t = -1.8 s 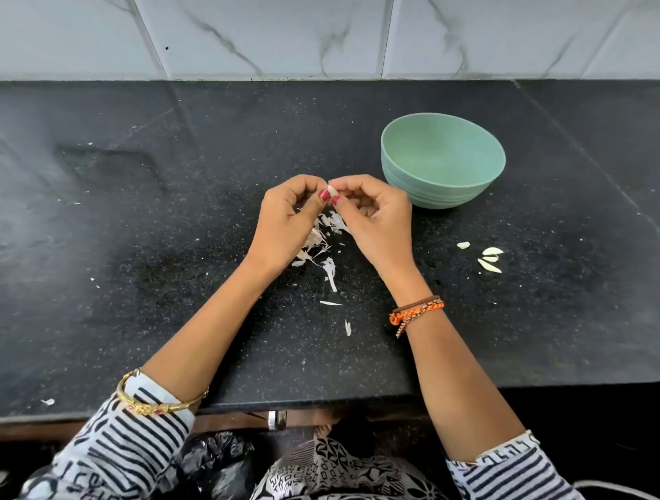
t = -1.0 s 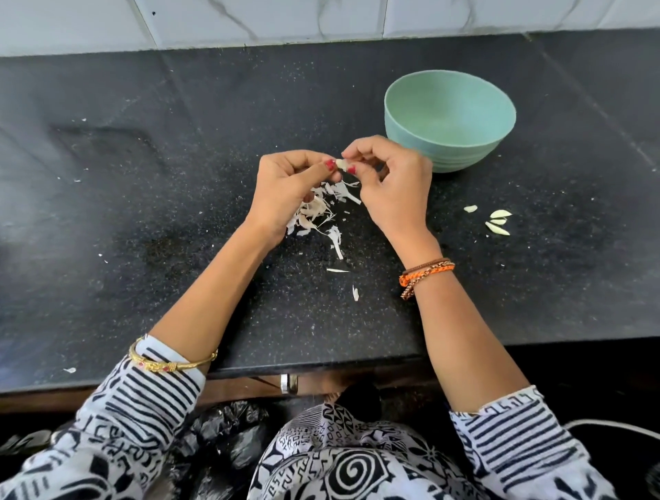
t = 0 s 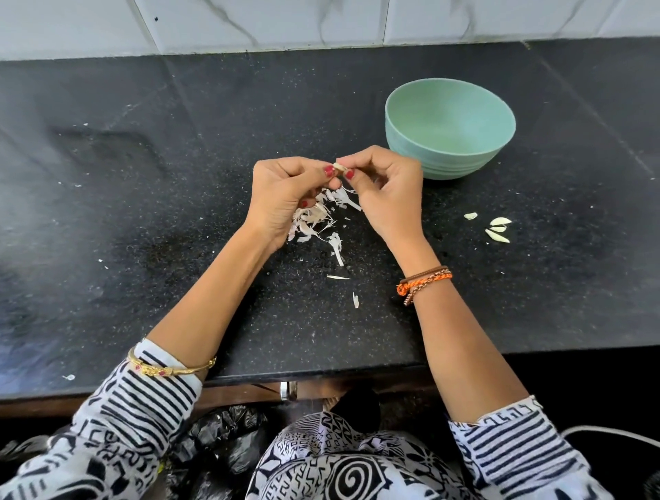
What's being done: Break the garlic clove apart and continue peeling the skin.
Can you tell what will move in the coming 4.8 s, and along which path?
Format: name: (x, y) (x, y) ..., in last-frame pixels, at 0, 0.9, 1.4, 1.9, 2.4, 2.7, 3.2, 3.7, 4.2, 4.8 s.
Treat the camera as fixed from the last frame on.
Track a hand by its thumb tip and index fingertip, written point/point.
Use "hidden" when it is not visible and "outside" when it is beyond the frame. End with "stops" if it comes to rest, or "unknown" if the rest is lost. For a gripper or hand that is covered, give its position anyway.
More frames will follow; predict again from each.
small garlic clove: (339, 168) (347, 151) (336, 162) (327, 164) (323, 151) (333, 160) (336, 179) (335, 166) (330, 167) (320, 180)
left hand: (331, 173)/(339, 175) (325, 180)/(337, 183) (317, 168)/(323, 150) (325, 159)/(331, 158) (319, 153)/(320, 147) (330, 164)/(330, 152) (335, 173)/(327, 180) (331, 168)/(339, 151) (323, 164)/(326, 158) (317, 167)/(318, 176)
right hand: (348, 172)/(334, 162) (351, 161)/(344, 139) (342, 168)/(337, 162) (336, 163)/(327, 164) (329, 179)/(335, 184) (341, 166)/(332, 161) (341, 176)/(332, 185) (361, 165)/(359, 186) (336, 159)/(337, 168) (321, 190)/(321, 181)

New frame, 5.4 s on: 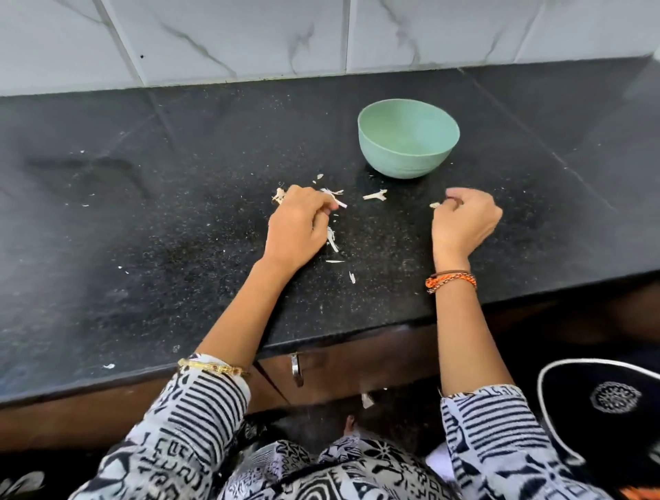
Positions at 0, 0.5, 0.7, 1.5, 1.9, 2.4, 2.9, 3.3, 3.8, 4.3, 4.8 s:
small garlic clove: (391, 198) (448, 210) stops
plump garlic clove: hidden hidden hidden hidden hidden hidden hidden (299, 226) (299, 226) (297, 220) (316, 195)
left hand: (315, 207)/(332, 204) (296, 188)/(288, 179) (283, 187)/(272, 178) (284, 199)/(292, 192) (283, 202)/(294, 193) (276, 206)/(293, 190) (285, 198)/(295, 190) (283, 197)/(295, 186) (268, 201)/(281, 186) (272, 198)/(282, 185) (304, 193)/(308, 188)
right hand: (460, 200)/(455, 185) (373, 184)/(363, 175) (314, 198)/(311, 191) (334, 196)/(319, 194) (305, 215)/(305, 210) (344, 193)/(322, 190) (306, 213)/(311, 211) (317, 200)/(320, 206) (321, 201)/(311, 197) (299, 217)/(303, 220) (322, 192)/(314, 191)

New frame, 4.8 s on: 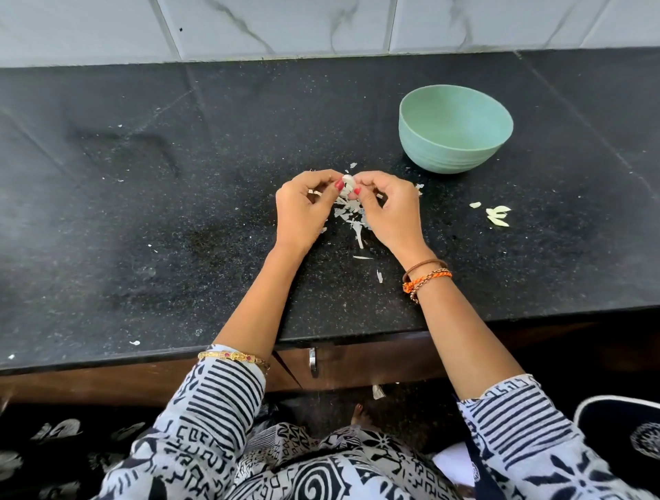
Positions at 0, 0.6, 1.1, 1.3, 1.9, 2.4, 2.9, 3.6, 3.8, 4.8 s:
left hand: (336, 183)/(341, 178) (332, 186)/(341, 180) (343, 188)/(344, 179) (339, 198)/(342, 201) (345, 193)/(342, 198) (340, 196)/(337, 202) (333, 188)/(319, 207) (349, 182)/(348, 186) (348, 183)/(351, 189) (342, 184)/(348, 182)

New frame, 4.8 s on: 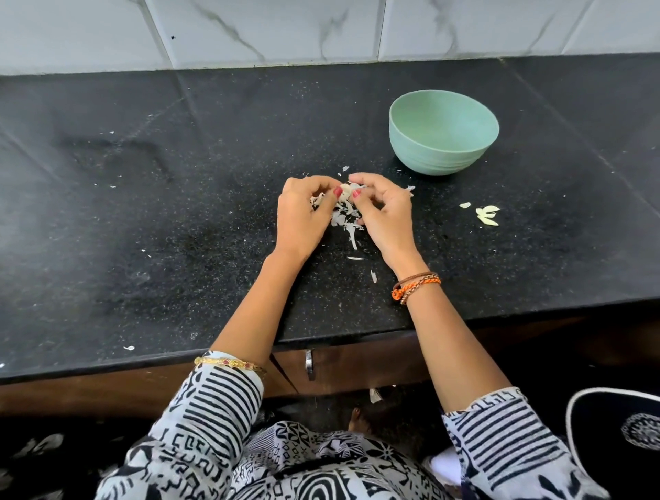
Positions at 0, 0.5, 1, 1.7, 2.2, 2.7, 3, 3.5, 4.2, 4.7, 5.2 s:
left hand: (334, 187)/(341, 185) (336, 191)/(342, 190) (353, 194)/(353, 192) (345, 189)/(355, 184) (355, 194)/(354, 203) (354, 194)/(349, 207) (349, 193)/(347, 204) (339, 190)/(349, 184) (341, 178)/(344, 173) (348, 188)/(354, 186) (342, 182)/(347, 192)
right hand: (354, 192)/(345, 184) (358, 190)/(349, 189) (363, 185)/(355, 187) (368, 186)/(362, 184) (367, 191)/(359, 190) (367, 191)/(359, 191) (365, 189)/(359, 192) (360, 185)/(357, 189) (362, 185)/(356, 195) (364, 184)/(358, 190) (359, 186)/(351, 193)

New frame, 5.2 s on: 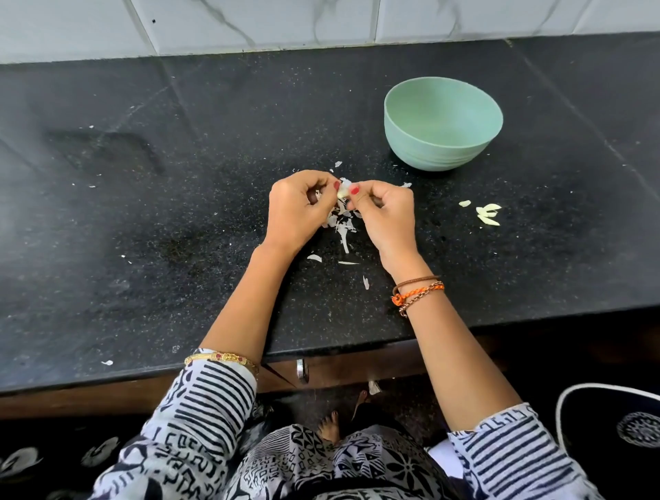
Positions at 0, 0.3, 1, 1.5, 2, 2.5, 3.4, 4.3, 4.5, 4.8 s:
plump garlic clove: (344, 190) (368, 182) (356, 186) (354, 190) (355, 196) (363, 196) (349, 171) (355, 187) (367, 188) (383, 190)
left hand: (332, 181)/(338, 191) (311, 176)/(314, 196) (345, 189)/(343, 184) (349, 189)/(350, 182) (349, 191)/(345, 195) (358, 194)/(364, 199) (337, 166)/(344, 175) (340, 178)/(326, 214) (340, 184)/(343, 191) (353, 201)/(350, 207)
right hand: (351, 184)/(342, 192) (375, 181)/(367, 186) (365, 189)/(361, 180) (360, 191)/(355, 188) (362, 196)/(355, 192) (367, 195)/(364, 179) (350, 191)/(353, 192) (366, 184)/(359, 185) (367, 192)/(366, 177) (376, 193)/(376, 184)

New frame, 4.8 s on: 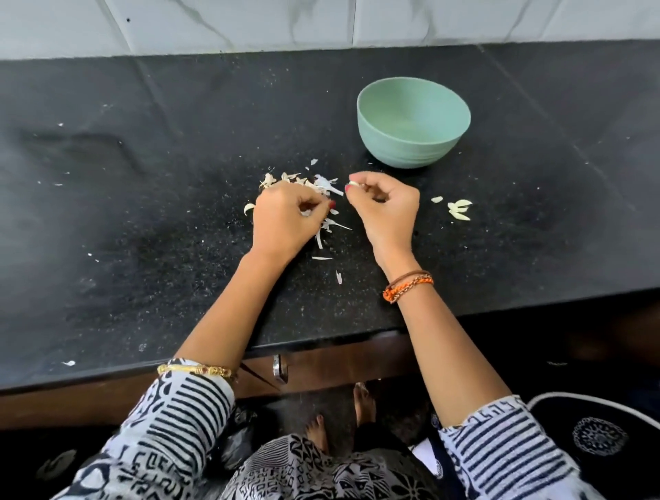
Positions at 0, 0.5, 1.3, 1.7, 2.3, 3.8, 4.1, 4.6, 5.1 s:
plump garlic clove: (355, 185) (393, 189) (453, 196) stops
slender garlic clove with papery skin: hidden hidden hidden hidden (307, 173) (318, 193) (304, 182) (313, 181) (322, 184)
left hand: (327, 197)/(324, 202) (315, 198)/(331, 193) (265, 183)/(275, 166) (250, 197)/(266, 174) (284, 175)/(291, 167) (308, 194)/(307, 203) (302, 181)/(304, 190) (309, 179)/(311, 188) (319, 182)/(322, 174)
right hand: (350, 189)/(349, 179) (451, 178)/(446, 160) (311, 192)/(301, 177) (279, 192)/(270, 175) (307, 177)/(305, 173) (322, 203)/(318, 201) (355, 188)/(344, 196) (345, 181)/(332, 170) (332, 181)/(325, 178)

